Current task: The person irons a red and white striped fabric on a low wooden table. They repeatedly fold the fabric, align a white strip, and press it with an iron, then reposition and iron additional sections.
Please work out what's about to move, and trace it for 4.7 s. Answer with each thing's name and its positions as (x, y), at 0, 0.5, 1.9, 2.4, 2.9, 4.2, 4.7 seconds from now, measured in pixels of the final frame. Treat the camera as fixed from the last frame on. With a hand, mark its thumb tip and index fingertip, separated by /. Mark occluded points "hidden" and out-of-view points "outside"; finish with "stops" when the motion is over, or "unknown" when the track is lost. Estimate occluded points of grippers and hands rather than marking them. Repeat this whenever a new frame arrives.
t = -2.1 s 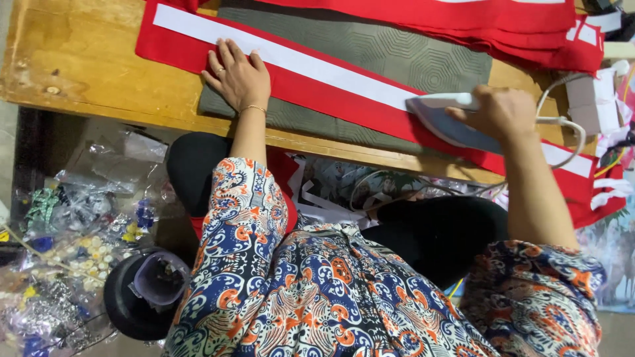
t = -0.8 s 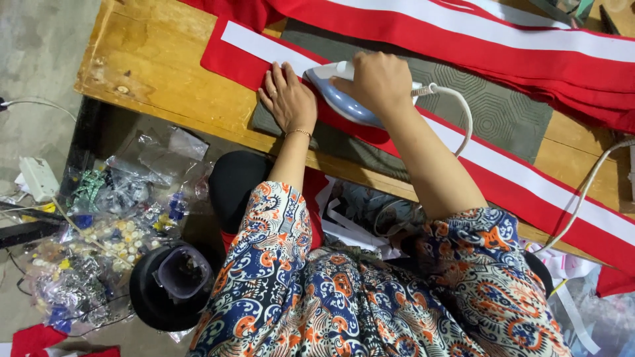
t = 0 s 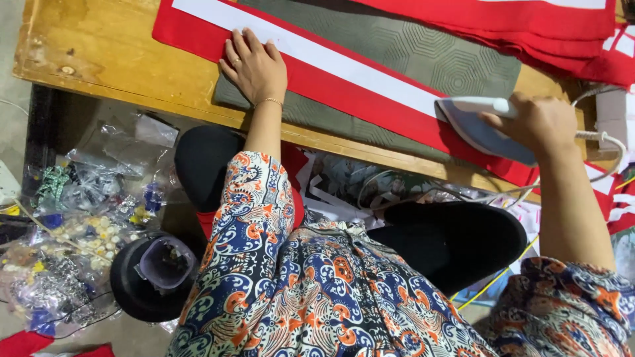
blue and white electric iron: (494, 127) (388, 83) (398, 94) (413, 96) (441, 105) (473, 123) (418, 92)
right hand: (481, 116)/(518, 107) (363, 74)/(395, 64) (372, 84)/(412, 77) (387, 84)/(425, 80) (419, 96)/(459, 92) (457, 113)/(493, 106) (396, 80)/(431, 76)

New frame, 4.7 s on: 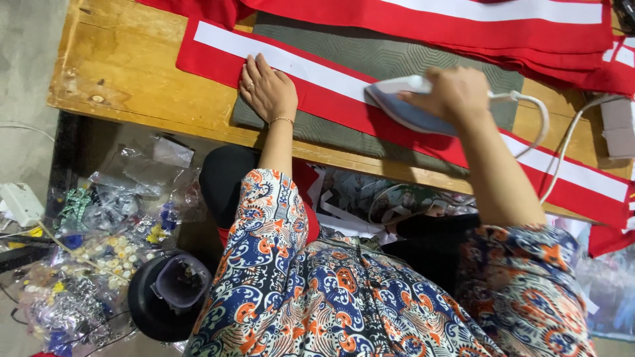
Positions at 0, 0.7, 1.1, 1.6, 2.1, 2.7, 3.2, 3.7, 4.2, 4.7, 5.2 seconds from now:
blue and white electric iron: (421, 104) (345, 72) (334, 71) (460, 126) (398, 104) (445, 126) (379, 112) (387, 124) (393, 125) (383, 121) (335, 108)
red fabric strip with white stripe: (395, 113) (395, 113) (395, 113) (395, 113) (395, 113) (395, 113) (395, 113) (395, 113) (395, 113) (399, 139) (402, 142)
left hand: (273, 70)/(258, 54) (262, 69)/(246, 52) (268, 71)/(255, 54) (284, 65)/(256, 53) (283, 64)/(253, 54) (283, 69)/(266, 49) (281, 89)/(277, 69) (279, 84)/(277, 59) (255, 49)/(237, 43) (240, 56)/(240, 61) (226, 54)/(214, 46)
right hand: (399, 94)/(433, 89) (317, 61)/(348, 52) (307, 59)/(337, 50) (441, 115)/(478, 113) (374, 95)/(411, 88) (431, 123)/(458, 112) (359, 106)/(386, 97) (370, 115)/(398, 107) (371, 113)/(408, 112) (356, 110)/(391, 108) (310, 102)/(342, 91)

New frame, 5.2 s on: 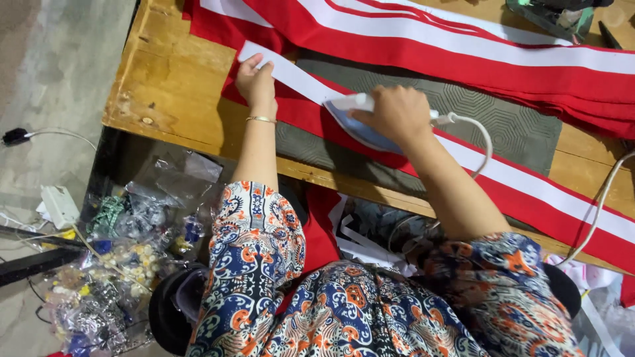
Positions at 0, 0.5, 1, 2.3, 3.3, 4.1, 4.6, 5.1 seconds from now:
blue and white electric iron: (373, 121) (348, 106) (458, 146) (607, 114) (601, 106) stops
red fabric strip with white stripe: (437, 159) (427, 153) (443, 160) (443, 160) (448, 162) (490, 181) (499, 172) (545, 189)
left hand: (271, 63)/(260, 55) (261, 75)/(227, 52) (295, 76)/(279, 46) (371, 104)/(373, 88) (386, 104)/(374, 88) (386, 102)/(382, 80) (387, 112)/(375, 79) (354, 91)/(342, 74)
right hand: (351, 113)/(383, 104) (325, 96)/(355, 87) (441, 145)/(475, 129) (633, 100)/outside (559, 184)/(563, 177) (613, 197)/(611, 197) (545, 179)/(555, 174) (589, 190)/(589, 179)

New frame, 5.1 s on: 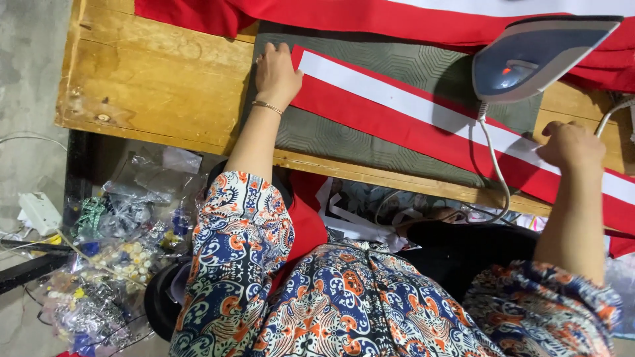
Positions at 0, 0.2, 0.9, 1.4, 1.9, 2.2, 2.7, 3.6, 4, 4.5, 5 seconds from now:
blue and white electric iron: (536, 58) (536, 58) (536, 58) (536, 58) (536, 58) (536, 58) (536, 58) (440, 112) (362, 84) (471, 125) (396, 94)
left hand: (301, 71)/(286, 54) (303, 77)/(284, 49) (308, 67)/(293, 54) (301, 57)/(297, 64) (299, 58)/(288, 52) (299, 51)/(295, 53) (298, 52)/(291, 52) (291, 54)/(289, 49) (292, 52)/(290, 54) (295, 58)/(292, 56) (299, 60)/(287, 47)
right hand: (543, 148)/(544, 137) (483, 135)/(485, 137) (402, 112)/(409, 113) (396, 119)/(403, 103) (370, 120)/(401, 85) (361, 126)/(387, 89) (471, 118)/(510, 113) (424, 98)/(458, 91) (342, 70)/(371, 60) (457, 109)/(492, 109) (376, 81)/(405, 72)

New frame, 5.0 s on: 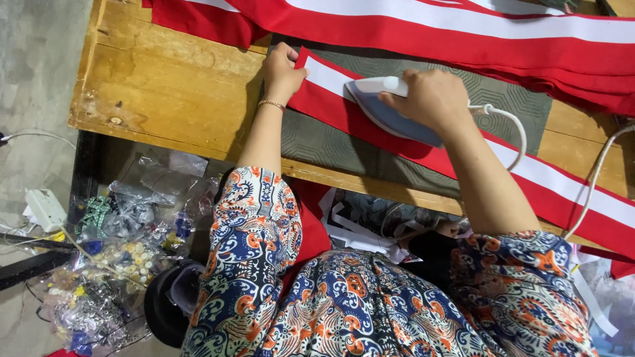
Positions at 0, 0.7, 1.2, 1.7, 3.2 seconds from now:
blue and white electric iron: (402, 109) (439, 127) (386, 103) (352, 80) (335, 83)
red fabric strip with white stripe: (504, 167) (505, 172) (515, 175) (495, 162) (489, 174)
left hand: (307, 71)/(297, 60) (302, 71)/(295, 59) (293, 76)/(294, 57) (272, 55)/(276, 42) (277, 56)/(283, 46)
right hand: (382, 96)/(411, 89) (421, 112)/(455, 112) (366, 88)/(397, 77) (327, 67)/(355, 53) (310, 70)/(337, 56)

